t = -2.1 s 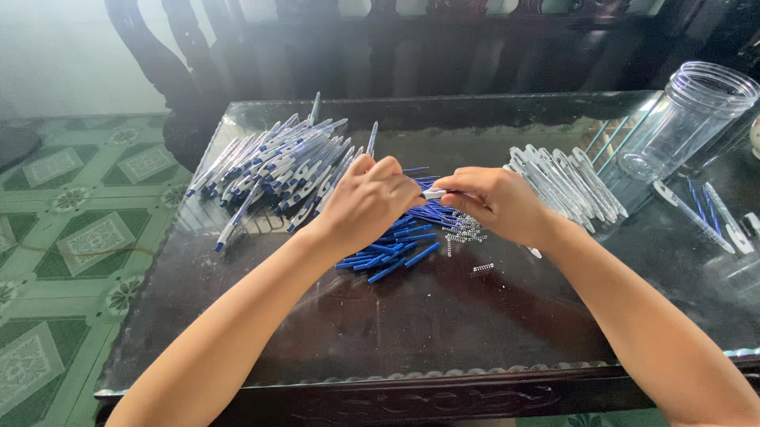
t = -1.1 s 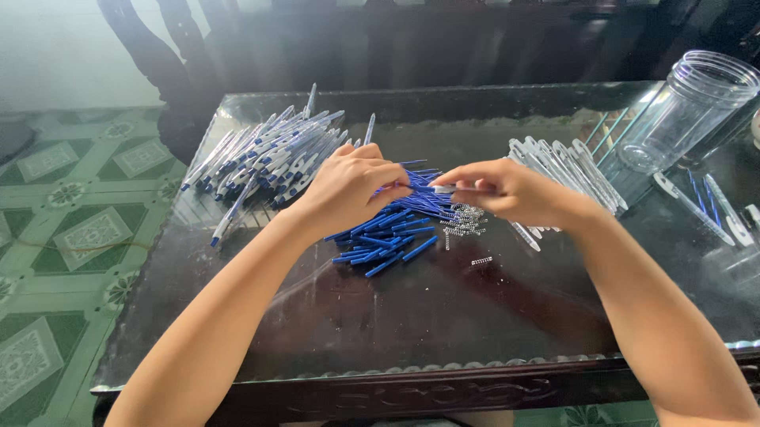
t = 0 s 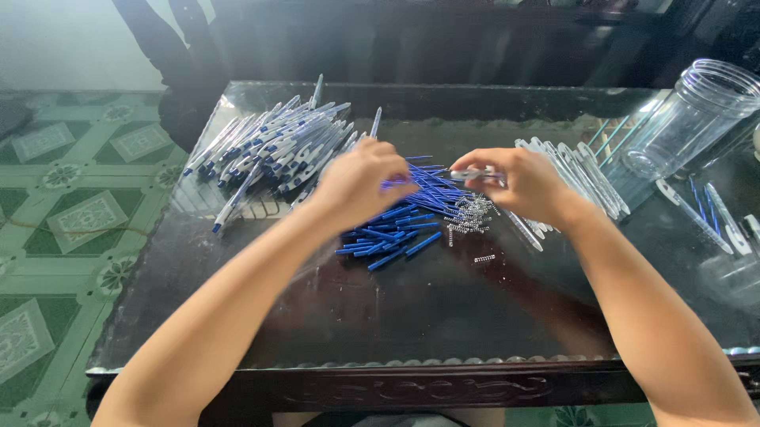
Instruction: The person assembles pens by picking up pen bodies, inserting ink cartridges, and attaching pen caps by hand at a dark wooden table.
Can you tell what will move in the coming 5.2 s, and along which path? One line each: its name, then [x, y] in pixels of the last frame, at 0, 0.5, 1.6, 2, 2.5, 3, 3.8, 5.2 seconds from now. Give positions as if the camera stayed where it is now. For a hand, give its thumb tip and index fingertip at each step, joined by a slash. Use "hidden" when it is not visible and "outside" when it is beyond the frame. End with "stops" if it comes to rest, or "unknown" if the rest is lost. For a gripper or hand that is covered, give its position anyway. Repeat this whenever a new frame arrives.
clear pen with white clip: [487, 176] [465, 187] [544, 159] [540, 162] hidden hidden hidden hidden
clear pen with white clip: [374, 129] [374, 129] [374, 129] [374, 139] [362, 140] [446, 173] [488, 167] [515, 187]
left hand: [412, 192]/[399, 184] [433, 202]/[425, 198] [371, 165]/[381, 151] [362, 161]/[354, 178] [349, 157]/[356, 159] [420, 168]/[423, 171] [375, 173]/[363, 186] [359, 167]/[344, 160]
right hand: [465, 186]/[456, 172] [455, 193]/[436, 182] [534, 156]/[533, 149] [518, 161]/[527, 143] [510, 161]/[509, 139] [454, 181]/[444, 175] [485, 169]/[449, 163] [524, 195]/[497, 189]

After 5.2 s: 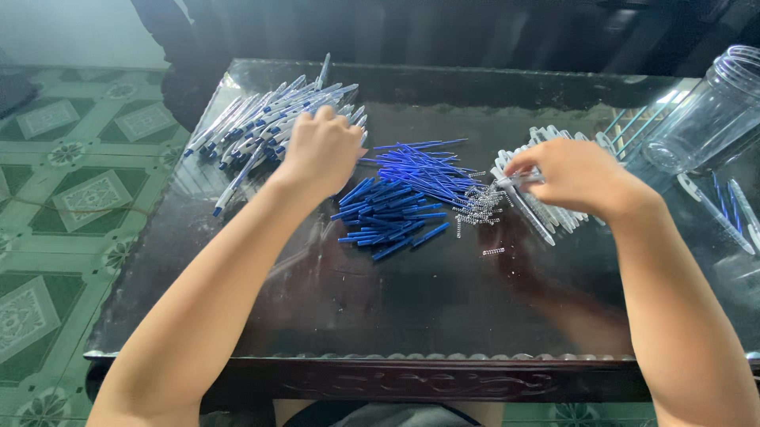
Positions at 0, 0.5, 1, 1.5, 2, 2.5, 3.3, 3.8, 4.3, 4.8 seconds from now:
clear pen with white clip: [528, 177] [551, 148] [512, 189] [534, 155] hidden hidden hidden hidden hidden hidden
clear pen with white clip: hidden hidden hidden [355, 121] [441, 150] [471, 171] [505, 152] [500, 150] [473, 171] [518, 179]
left hand: [363, 152]/[348, 145] [349, 184]/[322, 184] [333, 182]/[322, 183] [341, 147]/[327, 134] [408, 157]/[411, 156] [416, 156]/[405, 171] [382, 160]/[380, 176] [378, 202]/[365, 202] [425, 175]/[415, 179] [393, 144]/[395, 149]
right hand: [537, 185]/[508, 178] [535, 143]/[536, 148] [497, 198]/[500, 189] [531, 176]/[537, 151] [456, 156]/[458, 120] [463, 180]/[456, 170] [490, 155]/[461, 150] [512, 162]/[462, 153] [482, 175]/[434, 169] [503, 185]/[474, 179]

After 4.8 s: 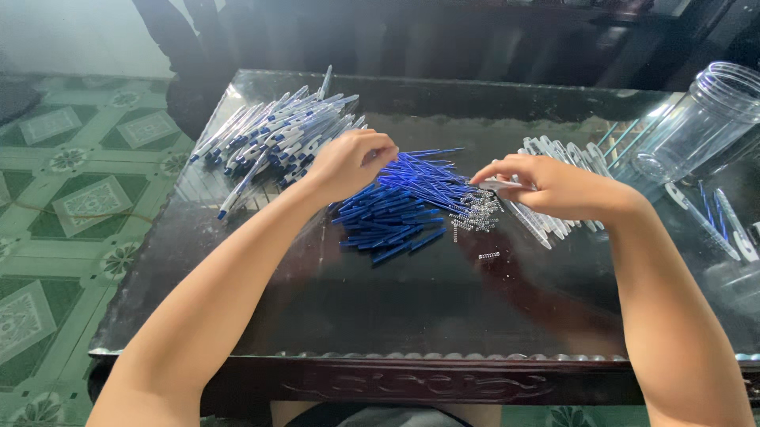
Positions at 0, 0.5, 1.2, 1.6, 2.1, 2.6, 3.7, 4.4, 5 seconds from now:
clear pen with white clip: [513, 186] [546, 168] hidden hidden hidden hidden hidden hidden hidden
clear pen with white clip: hidden [353, 148] [355, 159] [446, 166] [458, 183] [483, 165] [498, 181] [548, 143] hidden
left hand: [394, 152]/[396, 157] [350, 176]/[332, 169] [341, 176]/[333, 169] [429, 158]/[431, 156] [426, 178]/[403, 191] [413, 171]/[406, 197] [419, 172]/[404, 169] [358, 186]/[335, 168] [333, 164]/[338, 161]
right hand: [499, 192]/[472, 187] [538, 172]/[535, 166] [521, 150]/[543, 150] [453, 175]/[441, 159] [451, 189]/[442, 187] [463, 176]/[455, 161] [486, 188]/[456, 182] [545, 139]/[545, 137] [529, 139]/[534, 118]

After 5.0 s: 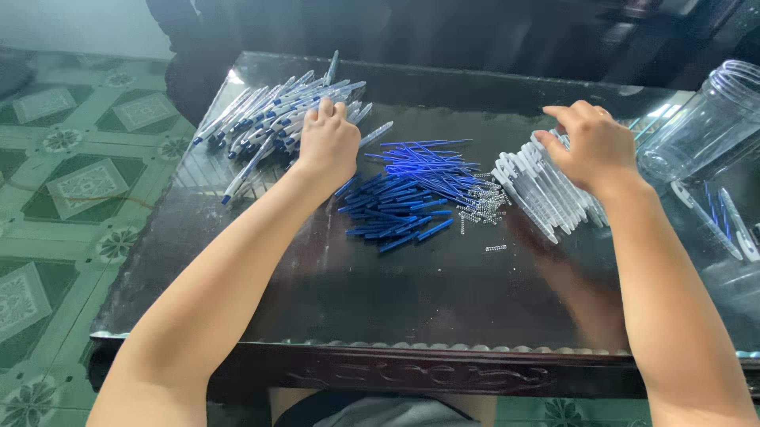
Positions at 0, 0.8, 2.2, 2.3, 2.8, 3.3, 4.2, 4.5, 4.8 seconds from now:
clear pen with white clip: [366, 139] [466, 153] [502, 158] [501, 161] [518, 156] [515, 174] [566, 148] [571, 149] hidden
left hand: [338, 153]/[343, 149] [447, 142]/[444, 145] [396, 162]/[383, 178] [390, 161]/[385, 180] [381, 187]/[369, 198] [428, 163]/[415, 160] [356, 182]/[337, 170] [327, 178]/[301, 164] [296, 178]/[289, 174]
right hand: [541, 134]/[546, 113] [466, 159]/[458, 153] [515, 161]/[463, 139] [505, 164]/[461, 148] [509, 158]/[479, 149] [493, 171]/[466, 170] [562, 145]/[564, 147] [555, 144]/[566, 140] [548, 130]/[561, 125]

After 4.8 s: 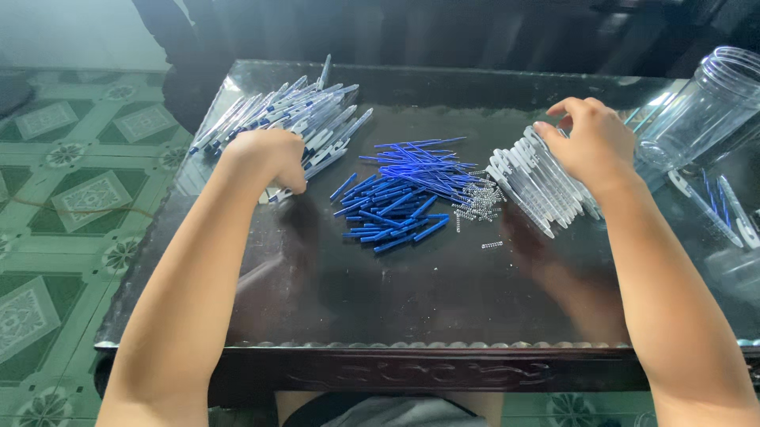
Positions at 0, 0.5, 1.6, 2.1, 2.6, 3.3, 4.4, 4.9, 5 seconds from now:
clear pen with white clip: [291, 187] [443, 163] [468, 170] [468, 174] [503, 154] [474, 179] [544, 170] [561, 137] [558, 139]
left hand: [286, 183]/[279, 179] [424, 166]/[418, 157] [402, 154]/[389, 181] [420, 164]/[405, 183] [374, 201]/[363, 198] [440, 195]/[438, 190] [342, 142]/[324, 131] [337, 162]/[317, 150] [333, 158]/[317, 157]
right hand: [536, 123]/[550, 118] [440, 168]/[434, 148] [458, 180]/[425, 159] [464, 180]/[427, 162] [488, 165]/[466, 150] [464, 182]/[454, 175] [537, 178]/[525, 174] [543, 137]/[549, 129] [538, 139]/[549, 128]

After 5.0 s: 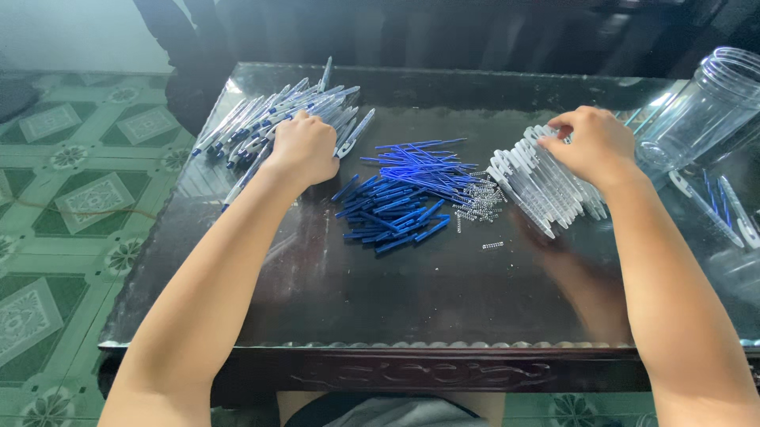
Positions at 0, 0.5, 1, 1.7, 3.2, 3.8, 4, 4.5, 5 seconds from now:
clear pen with white clip: hidden [343, 116] [467, 155] [489, 151] [516, 182] [558, 133] [559, 142] hidden hidden
clear pen with white clip: [355, 133] [355, 133] [355, 133] [355, 133] [355, 133] [367, 136] [362, 132] [412, 141] [424, 159]
blue plastic pen plunger: hidden hidden [435, 152] [421, 142] hidden hidden hidden hidden hidden
left hand: [334, 160]/[319, 159] [309, 121]/[317, 112] [429, 151]/[425, 149] [399, 142]/[389, 157] [398, 153]/[393, 134] [359, 150]/[342, 152] [346, 136]/[341, 142] [413, 135]/[414, 157] [420, 147]/[408, 162]
right hand: [538, 140]/[549, 130] [506, 133]/[507, 106] [464, 156]/[457, 154] [482, 158]/[450, 141] [510, 187]/[497, 187] [551, 136]/[559, 136] [549, 138]/[559, 136] [459, 160]/[457, 113] [452, 170]/[440, 160]

